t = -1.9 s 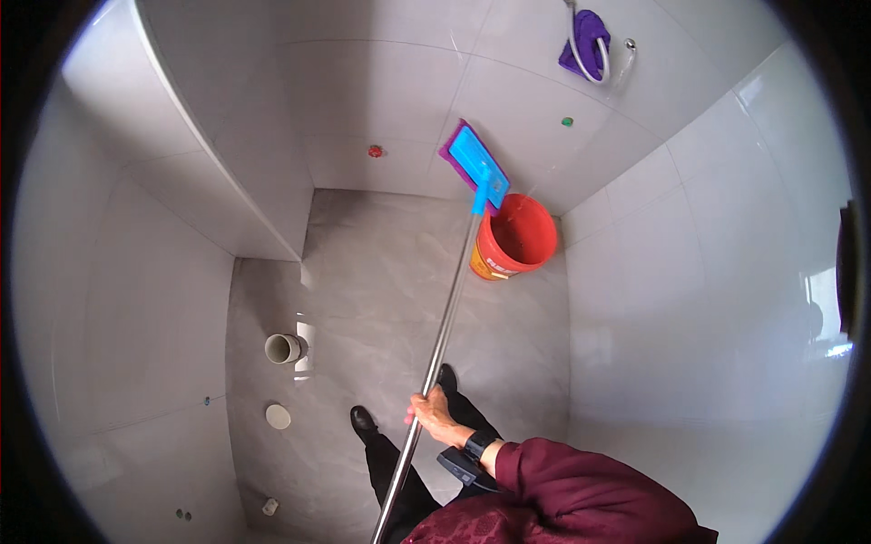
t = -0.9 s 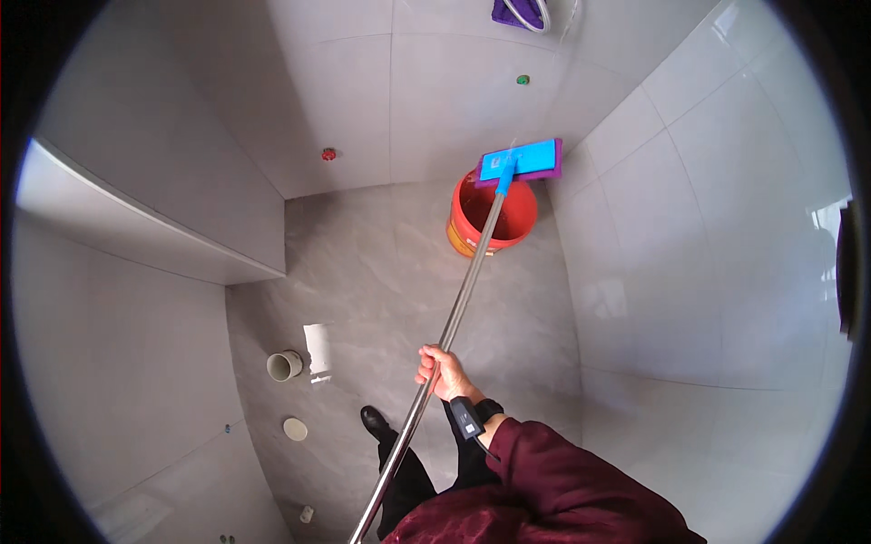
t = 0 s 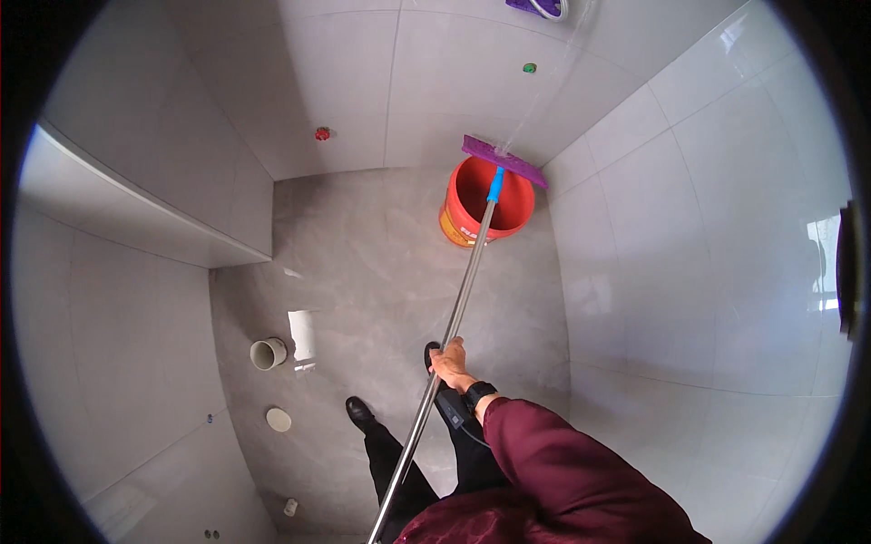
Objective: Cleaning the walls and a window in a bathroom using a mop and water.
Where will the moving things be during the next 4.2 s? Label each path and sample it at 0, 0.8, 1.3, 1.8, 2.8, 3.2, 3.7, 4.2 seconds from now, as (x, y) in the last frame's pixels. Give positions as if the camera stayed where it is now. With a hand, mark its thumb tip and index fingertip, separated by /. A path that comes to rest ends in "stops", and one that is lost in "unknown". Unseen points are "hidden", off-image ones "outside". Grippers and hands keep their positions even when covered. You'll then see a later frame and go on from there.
flat mop with blue head, purple pad and metal handle: (470, 275) (463, 274) (463, 274) (461, 272) (477, 286) (467, 279) (478, 290) (465, 282)
left hand: outside outside (346, 543)/(328, 541) (345, 542)/(327, 540) outside outside (328, 539)/outside (328, 533)/(326, 539)

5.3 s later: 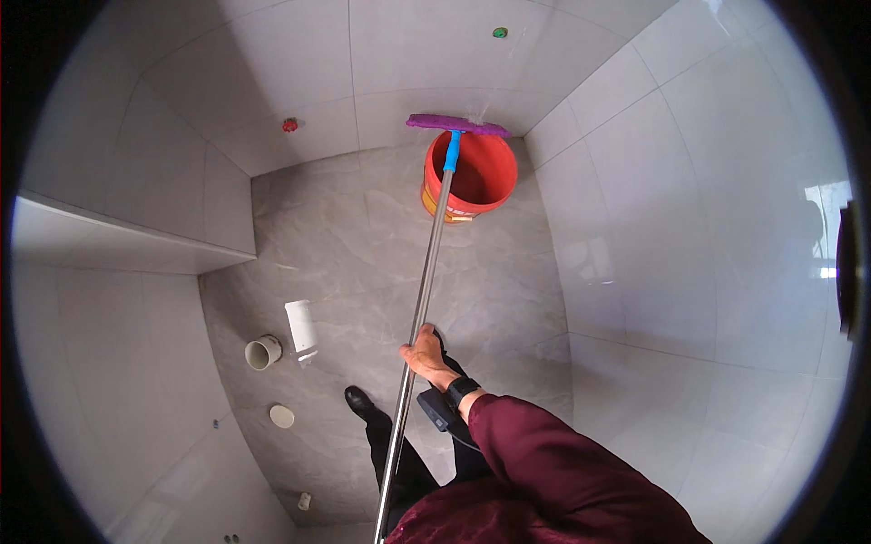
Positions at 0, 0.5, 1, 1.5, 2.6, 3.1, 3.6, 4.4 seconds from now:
flat mop with blue head, purple pad and metal handle: (433, 250) (448, 244) (474, 274) (447, 264) (448, 226) (447, 228) (448, 223) (449, 219)
left hand: (325, 531)/(321, 531) (318, 531)/(314, 529) outside/(300, 540) outside (343, 419)/(326, 430) (418, 310)/(408, 313) (425, 298)/(413, 309) (414, 307)/(408, 302)
right hand: (406, 345)/(422, 335) (414, 339)/(431, 329) (413, 368)/(420, 363) (377, 370)/(388, 366) (505, 200)/(536, 204) (490, 223)/(492, 235) (482, 242)/(512, 220) (485, 226)/(485, 203)

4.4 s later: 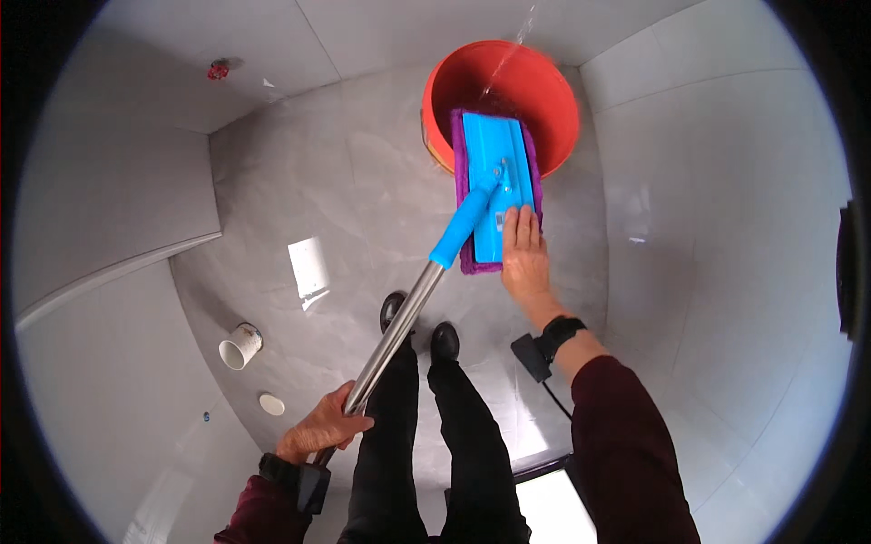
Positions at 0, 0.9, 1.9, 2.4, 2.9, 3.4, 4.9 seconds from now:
flat mop with blue head, purple pad and metal handle: (448, 249) (453, 254) (475, 251) (481, 250) (468, 243) (523, 315) (523, 290)
left hand: (373, 423)/(370, 399) (397, 430)/(386, 420) (492, 412)/(494, 426) (511, 396)/(519, 412) (496, 376)/(509, 392) (538, 485)/(550, 486) (541, 464)/(555, 463)
right hand: (511, 244)/(517, 211) (518, 251)/(513, 212) (540, 200)/(510, 176) (538, 186)/(503, 174) (516, 172)/(485, 160) (588, 230)/(554, 216) (591, 213)/(550, 197)

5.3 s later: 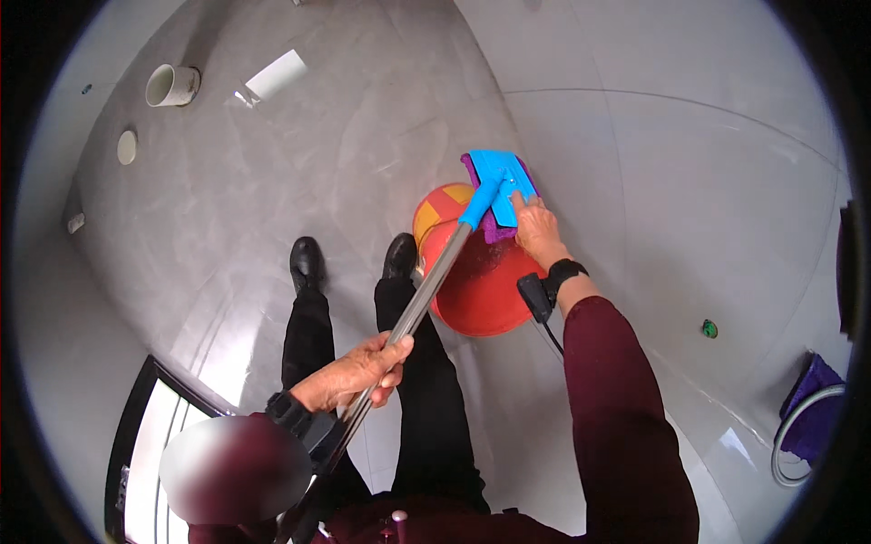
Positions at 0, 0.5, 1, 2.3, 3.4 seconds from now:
flat mop with blue head, purple pad and metal handle: (470, 220) (478, 278) (459, 222) (360, 339) (402, 372)
left hand: (412, 339)/(400, 360) (397, 440)/(382, 453) (382, 343)/(361, 326) (268, 515)/(254, 505) (290, 526)/(272, 516)
right hand: (526, 224)/(521, 195) (535, 289)/(533, 253) (523, 194)/(519, 191) (617, 160)/(583, 178) (595, 80)/(629, 80)

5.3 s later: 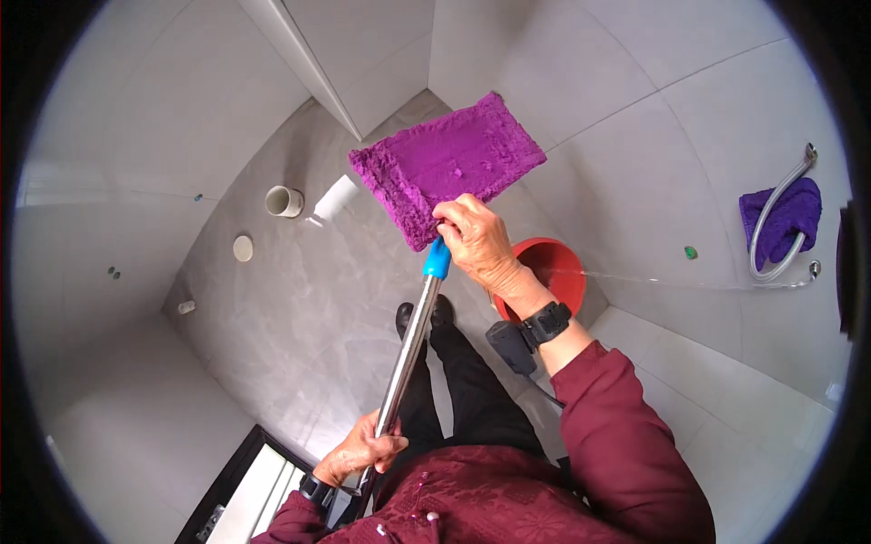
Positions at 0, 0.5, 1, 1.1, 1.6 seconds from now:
flat mop with blue head, purple pad and metal handle: (437, 265) (429, 265) (422, 273) (421, 277) (402, 279)
left hand: (405, 445)/(393, 436) (409, 444)/(399, 435) (400, 448)/(387, 441) (397, 451)/(384, 444) (364, 435)/(350, 429)
right hand: (449, 224)/(448, 218) (501, 216)/(509, 195) (511, 198)/(507, 199) (512, 193)/(509, 198) (542, 233)/(536, 233)

